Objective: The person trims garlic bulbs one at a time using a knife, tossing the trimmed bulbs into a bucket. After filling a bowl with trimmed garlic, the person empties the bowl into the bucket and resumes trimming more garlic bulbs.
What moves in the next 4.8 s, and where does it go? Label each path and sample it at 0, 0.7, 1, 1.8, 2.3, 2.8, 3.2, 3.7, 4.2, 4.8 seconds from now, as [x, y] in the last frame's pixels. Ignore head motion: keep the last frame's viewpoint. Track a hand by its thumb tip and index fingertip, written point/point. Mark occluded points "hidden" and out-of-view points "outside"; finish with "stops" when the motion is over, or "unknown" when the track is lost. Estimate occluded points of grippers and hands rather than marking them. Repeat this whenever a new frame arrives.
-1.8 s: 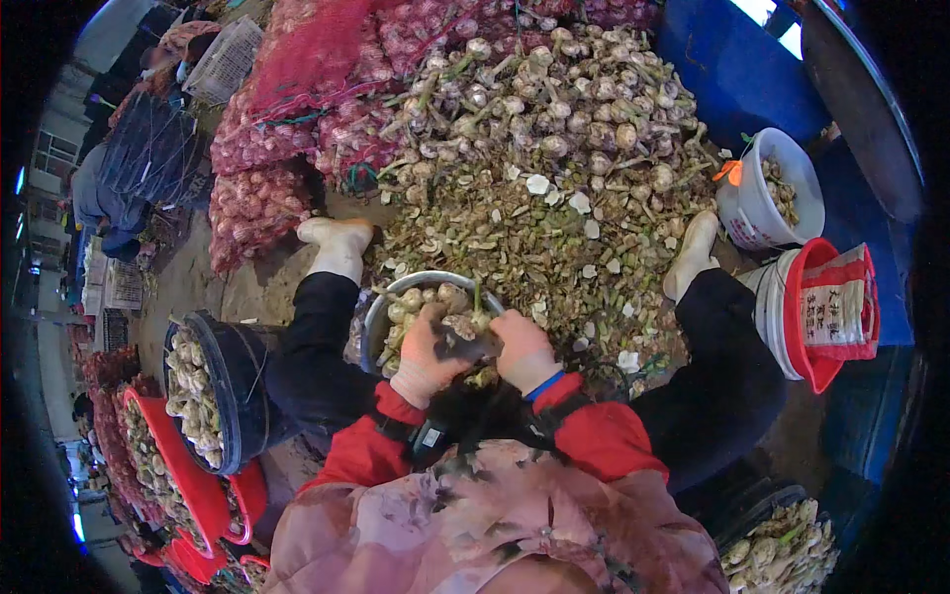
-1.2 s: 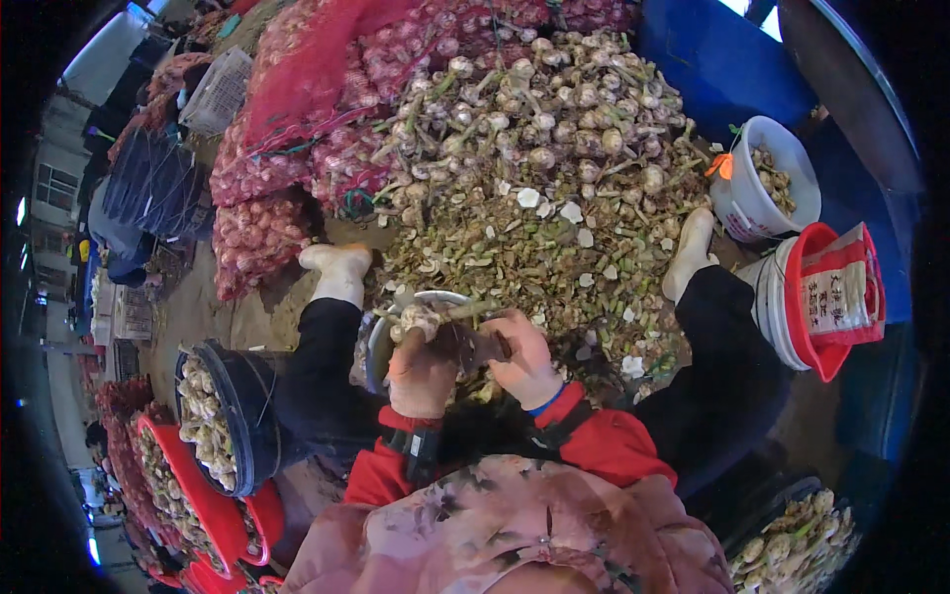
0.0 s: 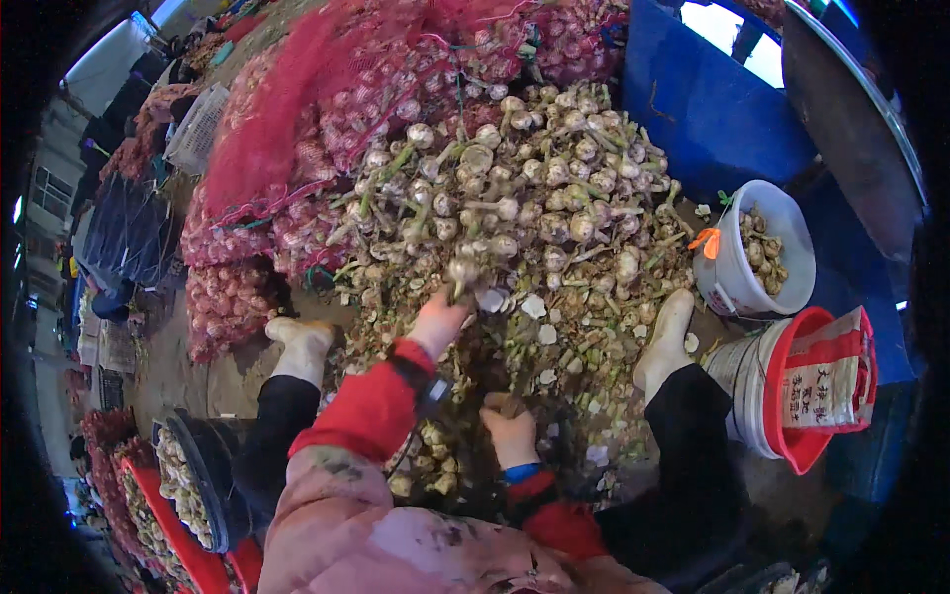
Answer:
trimming knife: [502, 398] [413, 462] [412, 466] [423, 457] [505, 393] [510, 395] [475, 409] [413, 460] [442, 444] [483, 404]
garlic bulb: [463, 273] [403, 444] [409, 454] [352, 434] [363, 436] hidden hidden hidden hidden hidden
garlic bulb: hidden hidden hidden hidden hidden [465, 307] [412, 401] [401, 449] [355, 433] hidden
left hand: [470, 297]/[456, 285] [422, 470]/[403, 423] [431, 475]/[406, 436] [343, 440]/[369, 416] [367, 436]/[378, 407] [460, 319]/[466, 298] [425, 415]/[420, 382] [425, 471]/[393, 430] [360, 442]/[366, 412] [384, 395]/[365, 362]
right hand: [483, 406]/[490, 396] [442, 462]/[435, 442] [449, 462]/[444, 450] [432, 453]/[431, 439] [477, 417]/[486, 406] [479, 409]/[485, 400] [467, 421]/[474, 406] [449, 452]/[440, 442] [437, 447]/[442, 432] [465, 427]/[470, 418]

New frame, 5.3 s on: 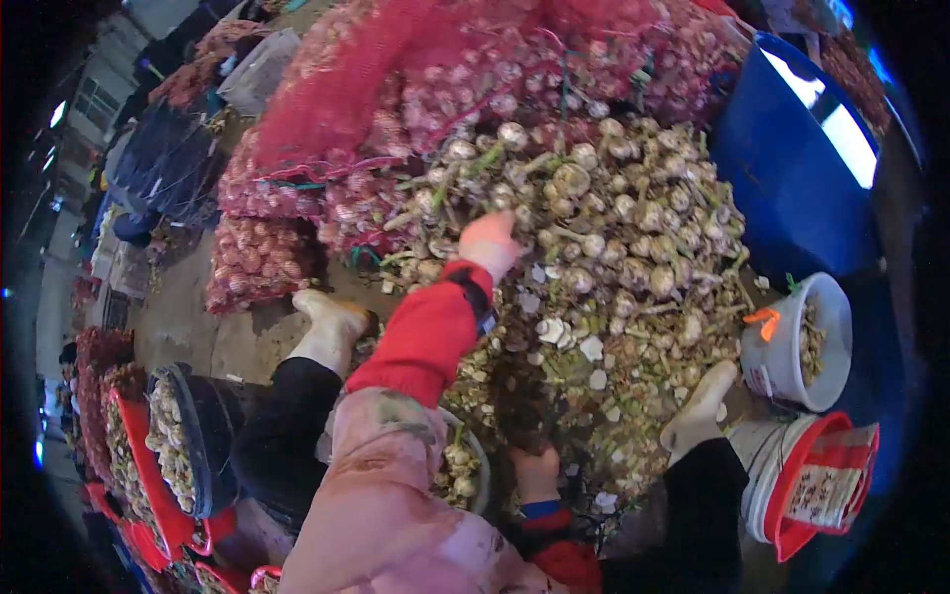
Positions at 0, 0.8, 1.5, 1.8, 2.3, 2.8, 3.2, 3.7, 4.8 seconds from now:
trimming knife: [530, 431] [497, 460] [434, 485] [503, 463] [456, 474] [500, 429] [529, 433] [528, 441] [467, 469]
steel bowl: [441, 463] [441, 463] [441, 463] [441, 463] [441, 463] [415, 452] [424, 457] stops
garlic bulb: [520, 223] [453, 465] [435, 470] [425, 494] [379, 468] hidden hidden hidden hidden
garlic bulb: hidden hidden hidden hidden hidden hidden hidden [528, 300] [378, 442]
left hand: [513, 238]/[508, 221] [453, 484]/[456, 437] [455, 500]/[439, 447] [448, 514]/[434, 462] [375, 480]/[397, 447] [365, 436]/[345, 402] [462, 304]/[466, 276] [520, 310]/[519, 277] [396, 456]/[400, 423]
right hand: [512, 438]/[516, 428] [457, 483]/[458, 465] [476, 487]/[472, 474] [510, 467]/[508, 455] [463, 479]/[465, 460] [477, 453]/[487, 441] [494, 449]/[499, 439] [506, 446]/[513, 436] [460, 479]/[466, 466]

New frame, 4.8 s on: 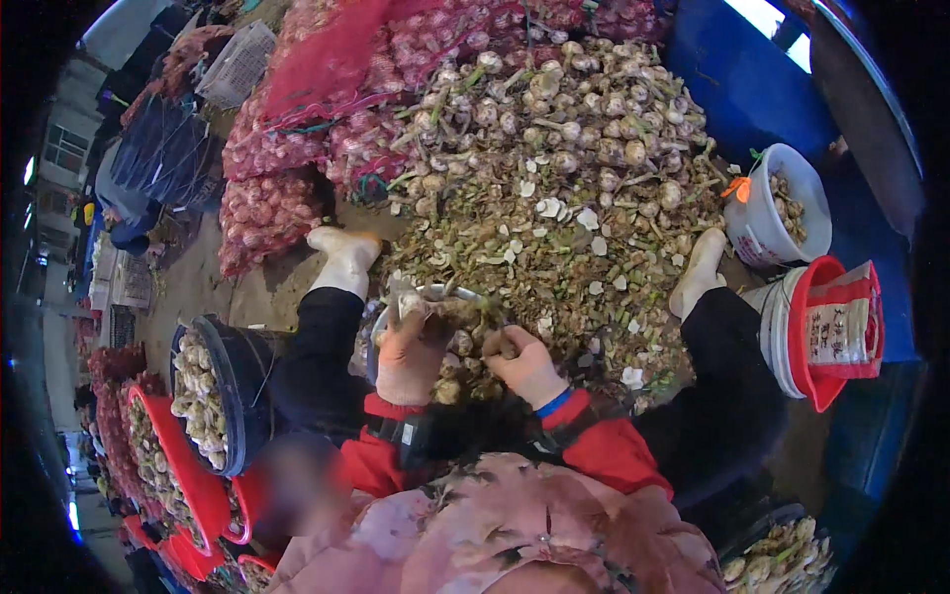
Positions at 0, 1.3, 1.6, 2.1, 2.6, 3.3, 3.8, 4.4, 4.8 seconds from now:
trimming knife: [496, 340] [550, 315] [495, 319] [479, 348] [494, 339] [495, 294] [524, 347] [489, 299] [444, 339]
garlic bulb: hidden [479, 180] [474, 283] [469, 328] [416, 316] hidden hidden hidden hidden
garlic bulb: hidden hidden hidden hidden [385, 205] [385, 205] [392, 224] [403, 251] [440, 316]
left hand: [430, 315]/[429, 286] [475, 190]/[473, 166] [488, 301]/[482, 263] [484, 356]/[470, 310] [444, 325]/[436, 285] [381, 291]/[362, 260] [374, 230]/[371, 213] [415, 266]/[405, 227] [460, 349]/[436, 284]
right hand: [491, 352]/[494, 338] [524, 334]/[527, 324] [512, 332]/[517, 314] [508, 339]/[507, 327] [492, 351]/[493, 338] [510, 298]/[507, 280] [509, 357]/[508, 331] [499, 321]/[503, 298] [481, 338]/[477, 327]

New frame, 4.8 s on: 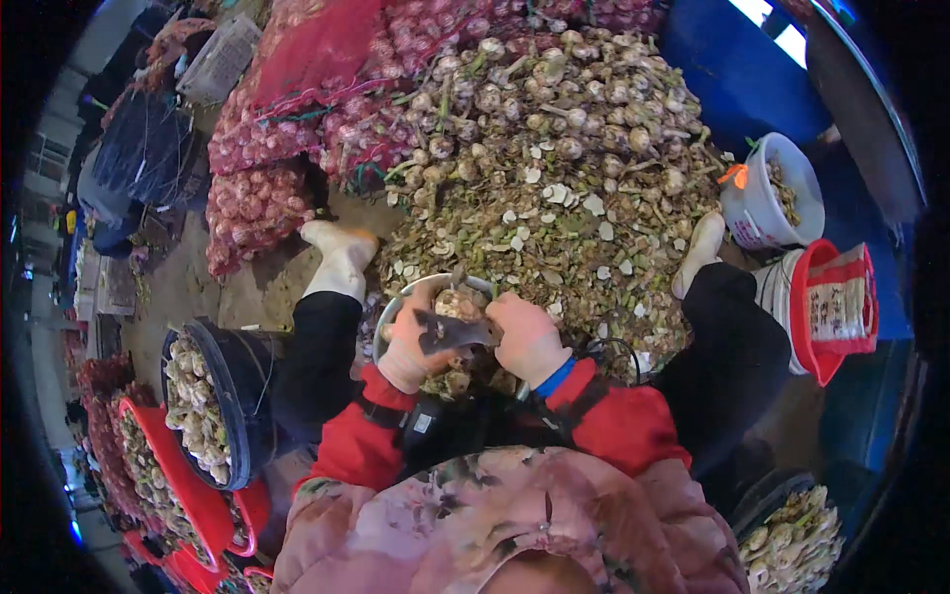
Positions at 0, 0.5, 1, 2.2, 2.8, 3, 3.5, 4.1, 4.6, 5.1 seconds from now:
trimming knife: [456, 333] [512, 308] [514, 314] [547, 220] [99, 165] [178, 367] [218, 371] [150, 309] [156, 330] [128, 263]
steel bowl: [445, 337] [445, 337] [461, 341] [453, 295] [110, 280] [176, 397] [196, 386] [145, 378] [155, 387] [118, 355]
garlic bulb: [459, 307] [413, 311] [357, 321] hidden hidden hidden hidden hidden hidden hidden
left hand: [477, 342]/[448, 275] [442, 320]/[431, 279] [381, 328]/[384, 282] [357, 322]/[359, 315] [78, 398]/[92, 370] [147, 466]/[149, 450] [182, 456]/[177, 451] [198, 459]/[194, 471] [212, 451]/[197, 451] [205, 472]/[197, 475]
right hand: [494, 329]/[489, 318] [515, 317]/[518, 299] [519, 321]/[518, 307] [527, 254]/[531, 235] [121, 217]/[108, 197] [173, 352]/[162, 358] [214, 355]/[200, 355] [165, 350]/[159, 335] [166, 349]/[159, 340] [141, 319]/[141, 309]

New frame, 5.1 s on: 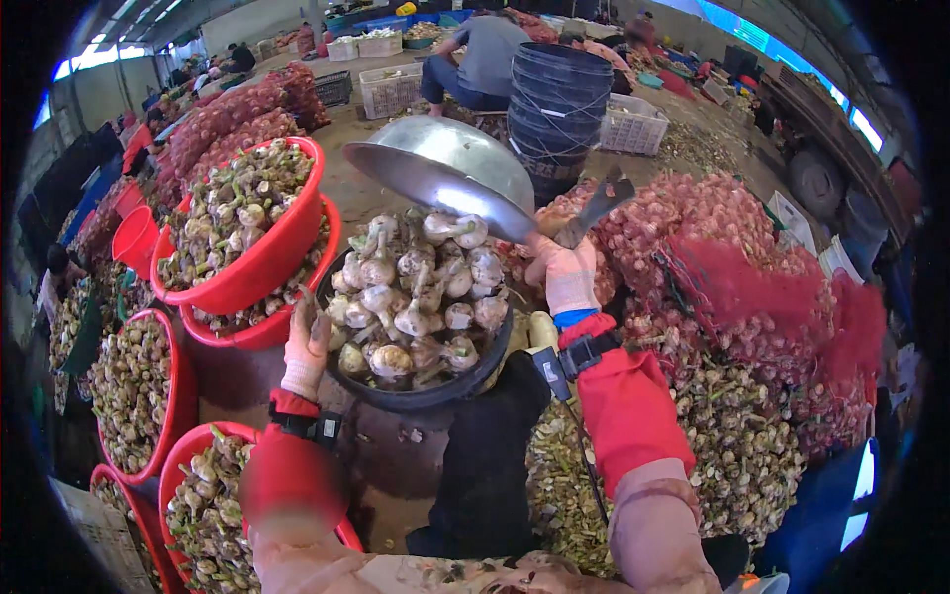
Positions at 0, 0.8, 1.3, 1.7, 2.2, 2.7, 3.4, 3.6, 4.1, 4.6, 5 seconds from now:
trimming knife: [592, 211] [624, 244] [644, 277] [746, 395] [759, 480] [730, 526] [747, 593] [720, 568] [678, 536] [604, 509] [566, 508]
steel bowl: [442, 175] [476, 166] [514, 188] [642, 330] [702, 471] [691, 492] [617, 540] stops
garlic bulb: hidden hidden hidden hidden hidden hidden hidden hidden [666, 525] [625, 491] [602, 494]
left hand: [325, 313]/[304, 293] [485, 247]/[487, 222] [444, 260]/[441, 225] [335, 269]/[331, 238] [427, 192]/[421, 166] [464, 188]/[459, 179] [758, 443]/[769, 419] [764, 451]/[774, 435] [654, 552]/[670, 528] [616, 521]/[639, 470] [593, 524]/[612, 478]
right hand: [531, 232]/[538, 228] [560, 249]/[560, 242] [583, 274]/[588, 267] [703, 392]/[707, 381] [746, 488]/[753, 478] [712, 536]/[719, 534] [738, 567]/[737, 563] [706, 553]/[705, 548] [668, 532]/[671, 518] [623, 524]/[633, 510] [591, 518]/[597, 507]

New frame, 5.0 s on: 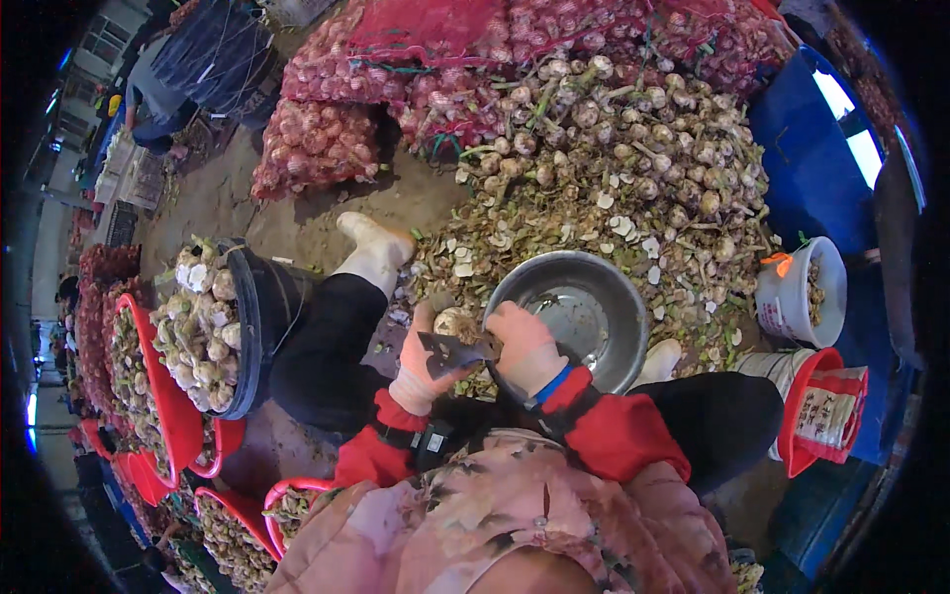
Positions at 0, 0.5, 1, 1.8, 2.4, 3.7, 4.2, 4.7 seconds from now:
trimming knife: [457, 353] [460, 338] [526, 277] [556, 286] [588, 302] [449, 350] [519, 318] [529, 324]
garlic bulb: [456, 324] [370, 304] [276, 319] [221, 294] hidden hidden hidden hidden
garlic bulb: hidden hidden hidden hidden [568, 69] [448, 326] [362, 295] [381, 267]
left hand: [480, 358]/[450, 301] [391, 315]/[388, 289] [308, 321]/[282, 295] [236, 308]/[209, 285] [578, 87]/[557, 68] [474, 353]/[445, 301] [356, 292]/[374, 271] [341, 286]/[384, 240]
right hand: [497, 341]/[492, 325] [474, 329]/[471, 315] [511, 321]/[514, 311] [532, 316]/[534, 306] [556, 304]/[559, 298] [490, 343]/[484, 330] [507, 319]/[511, 303] [521, 324]/[517, 317]

